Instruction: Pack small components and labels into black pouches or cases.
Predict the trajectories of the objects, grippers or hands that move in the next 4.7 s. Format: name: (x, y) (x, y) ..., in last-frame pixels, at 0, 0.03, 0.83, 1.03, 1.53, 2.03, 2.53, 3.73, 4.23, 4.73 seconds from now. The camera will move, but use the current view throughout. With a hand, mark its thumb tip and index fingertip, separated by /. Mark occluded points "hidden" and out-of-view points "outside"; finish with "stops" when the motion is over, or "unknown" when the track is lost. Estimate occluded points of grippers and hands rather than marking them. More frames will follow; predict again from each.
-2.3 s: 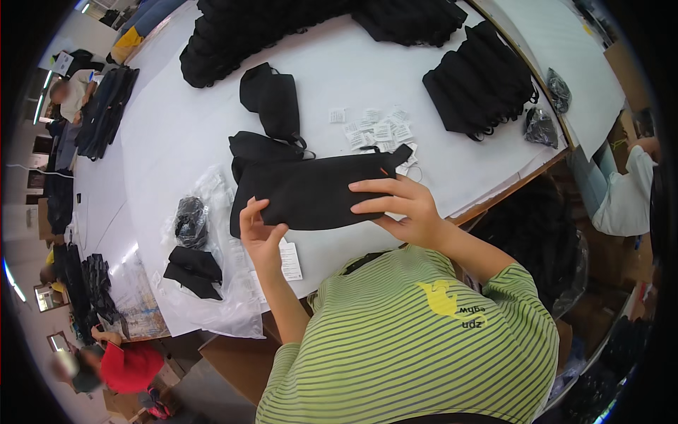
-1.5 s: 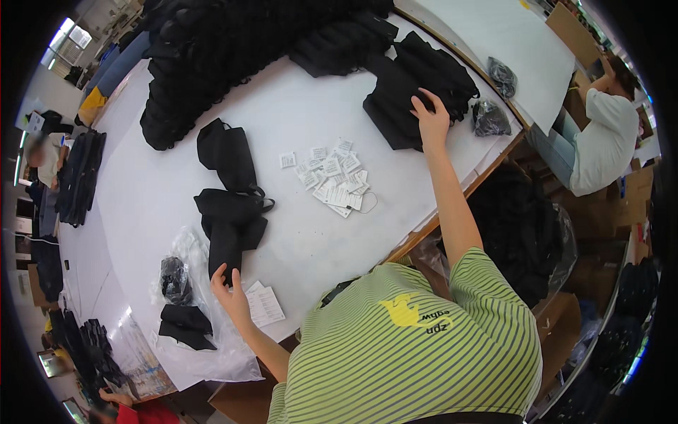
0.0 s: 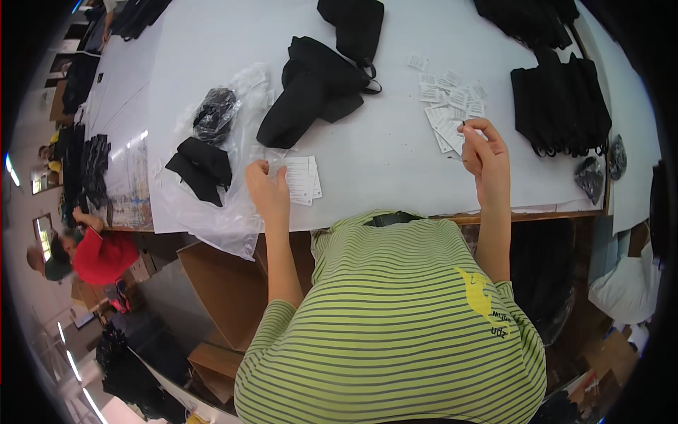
black zippered pouch: (360, 32) (360, 32) (360, 32) (360, 32) (360, 32) (350, 32) (402, 101) (400, 115) stops
black and white hang tag: (291, 179) (286, 181) (360, 175) (356, 180) (384, 184) (421, 145) hidden (426, 152) stops
thin black tag string: (459, 140) (448, 146) (391, 167) (387, 163) (385, 168) (426, 157) (420, 137) (411, 147) (410, 151) (417, 153)
left hand: (278, 170)/(259, 167) (279, 170)/(263, 168) (371, 177)/(365, 170) (370, 176)/(371, 166) (377, 167)/(376, 166) (369, 77)/(359, 75) (398, 132)/(401, 123) (407, 155)/(404, 154) (410, 157)/(406, 155) (415, 156)/(413, 152)
right hand: (464, 130)/(461, 131) (454, 135)/(452, 136) (386, 170)/(388, 167) (387, 169)/(389, 165) (393, 169)/(396, 169) (430, 148)/(424, 153) (420, 137)/(418, 135) (428, 143)/(427, 136) (428, 143)/(428, 135) (428, 147)/(432, 141)

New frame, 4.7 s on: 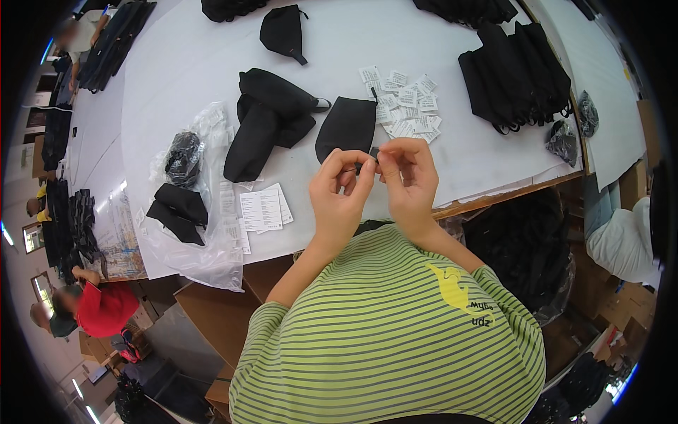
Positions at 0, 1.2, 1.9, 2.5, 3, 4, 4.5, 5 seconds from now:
black zippered pouch: (347, 129) (359, 130) (361, 116) (367, 107) (376, 106) (380, 206) (391, 193) (392, 198)
black and white hang tag: (373, 157) (421, 150) (408, 142) (401, 138) (384, 137) (426, 106) (370, 163) hidden
thin black tag string: (373, 161) (434, 155) (429, 144) hidden hidden (427, 164) hidden hidden
left hand: (371, 165)/(368, 162) (343, 137)/(345, 127) (345, 121)/(343, 112) (344, 109)/(341, 102) (349, 117)/(344, 109) (353, 216)/(347, 206) (368, 193)/(365, 181) (386, 145)/(380, 138)
right hand: (381, 154)/(384, 147) (455, 141)/(456, 139) (443, 150)/(439, 145) (403, 137)/(409, 111) (381, 145)/(387, 118) (432, 103)/(420, 108) (385, 168)/(395, 166) (400, 208)/(405, 195)

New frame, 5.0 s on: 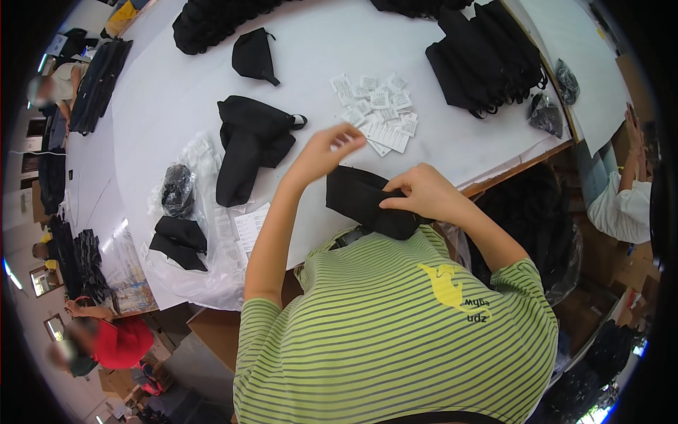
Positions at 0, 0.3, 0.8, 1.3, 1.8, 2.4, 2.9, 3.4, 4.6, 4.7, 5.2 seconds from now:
black zippered pouch: (370, 201) (376, 191) (343, 154) (308, 145) (305, 147) (325, 151) (349, 173) (304, 152) (343, 150) (339, 153) (476, 45)
small white desiccant packet: (353, 117) (340, 115) (352, 140) hidden hidden hidden hidden hidden hidden hidden hidden
left hand: (363, 150)/(356, 145) (347, 121)/(341, 113) (311, 142)/(291, 120) (292, 142)/(300, 129) (304, 148)/(300, 130) (328, 157)/(324, 139) (349, 170)/(348, 158) (294, 142)/(306, 138) (295, 172)/(285, 154) (298, 170)/(293, 157) (264, 206)/(256, 200)
right hand: (384, 209)/(388, 197) (395, 198)/(396, 185) (372, 167)/(371, 151) (363, 138)/(358, 120) (357, 165)/(351, 155) (353, 164)/(358, 158) (378, 113)/(375, 101) (343, 187)/(345, 181) (372, 166)/(365, 146) (379, 164)/(371, 144) (490, 52)/(501, 47)

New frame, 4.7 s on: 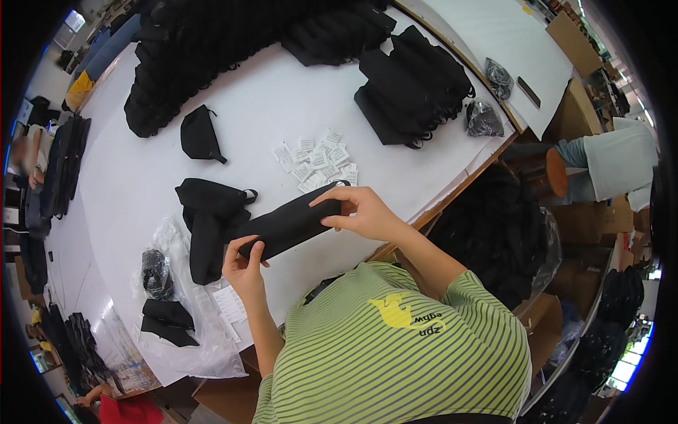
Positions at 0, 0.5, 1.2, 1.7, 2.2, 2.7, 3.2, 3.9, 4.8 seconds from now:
black zippered pouch: (288, 224) (395, 81) stops
black zippered pouch: (213, 196) (213, 196) (213, 196) (213, 196) (213, 196) (213, 196) (213, 196) (213, 196) (230, 208)
black and white hang tag: (230, 303) (230, 303) (228, 302) (219, 304) (258, 297) (251, 298) (256, 295) (274, 310) (280, 246)
thin black tag string: hidden hidden (354, 167) (355, 185) (340, 221) (285, 266) (283, 261) (303, 264) (311, 224)
left hand: (258, 244)/(251, 233) (237, 278)/(229, 274) (246, 300)/(216, 301) (234, 300)/(207, 301) (282, 284)/(271, 273) (283, 278)/(276, 271) (284, 276)/(278, 269) (293, 268)/(300, 267) (268, 219)/(259, 220)
right hand: (326, 224)/(315, 208) (411, 83)/(422, 74) (355, 169)/(362, 163) (356, 183)/(359, 177) (320, 197)/(316, 178) (287, 263)/(273, 240) (288, 262)/(276, 250) (305, 264)/(306, 259) (308, 231)/(312, 228)

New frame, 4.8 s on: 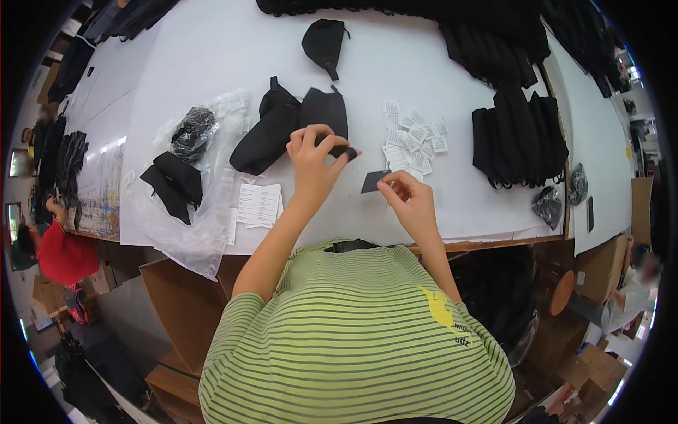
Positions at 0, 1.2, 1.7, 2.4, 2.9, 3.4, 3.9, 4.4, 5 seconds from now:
black zippered pouch: (324, 119) (347, 155) (345, 159) (360, 167) (352, 162) (352, 177) (347, 195) (350, 191) (353, 221)
black and white hang tag: (375, 181) (367, 186) (366, 189) (409, 206) (426, 170) (438, 158) (442, 171) (444, 172) (370, 184)
thin black tag string: (387, 182) (361, 201) (362, 206) hidden hidden hidden hidden hidden hidden
left hand: (350, 153)/(343, 147) (355, 204)/(351, 200) (357, 210)/(352, 207) (354, 164)/(369, 155) (337, 164)/(334, 154) (340, 170)/(332, 163) (334, 196)/(329, 186) (333, 189)/(327, 179) (332, 218)/(330, 212)
right hand: (382, 187)/(384, 187) (378, 189)/(378, 187) (367, 200)/(367, 202) (424, 194)/(422, 198) (432, 179)/(430, 182) (442, 180)/(440, 183) (448, 180)/(446, 182) (450, 188)/(447, 188) (382, 195)/(373, 177)

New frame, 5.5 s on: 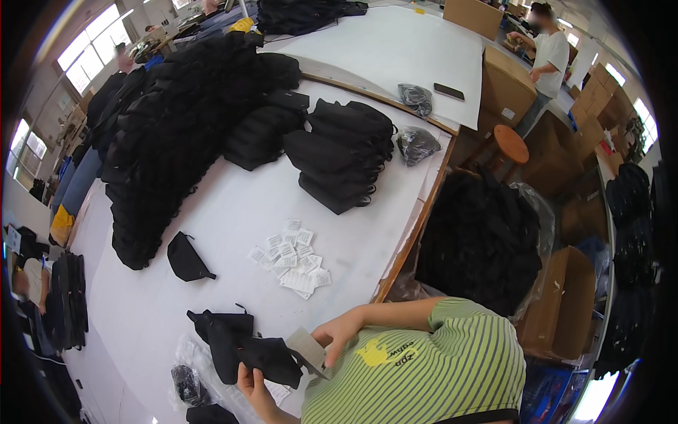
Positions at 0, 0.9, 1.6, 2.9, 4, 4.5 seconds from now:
black zippered pouch: (270, 360) (312, 340) (324, 341) (327, 313) (274, 299) (299, 309)
black and white hang tag: (308, 351) (324, 219) (321, 266) hidden hidden hidden
small white desiccant packet: hidden hidden hidden (287, 255) (283, 291) hidden
left hand: (258, 370)/(248, 356) (299, 355)/(293, 350) (313, 356)/(306, 354) (292, 260)/(290, 252) (276, 308)/(271, 289) (302, 309)/(295, 296)
right hand: (325, 364)/(303, 363) (326, 213)/(322, 225) (320, 258)/(323, 271) (345, 313)/(345, 302) (303, 308)/(305, 300) (298, 272)/(287, 272)

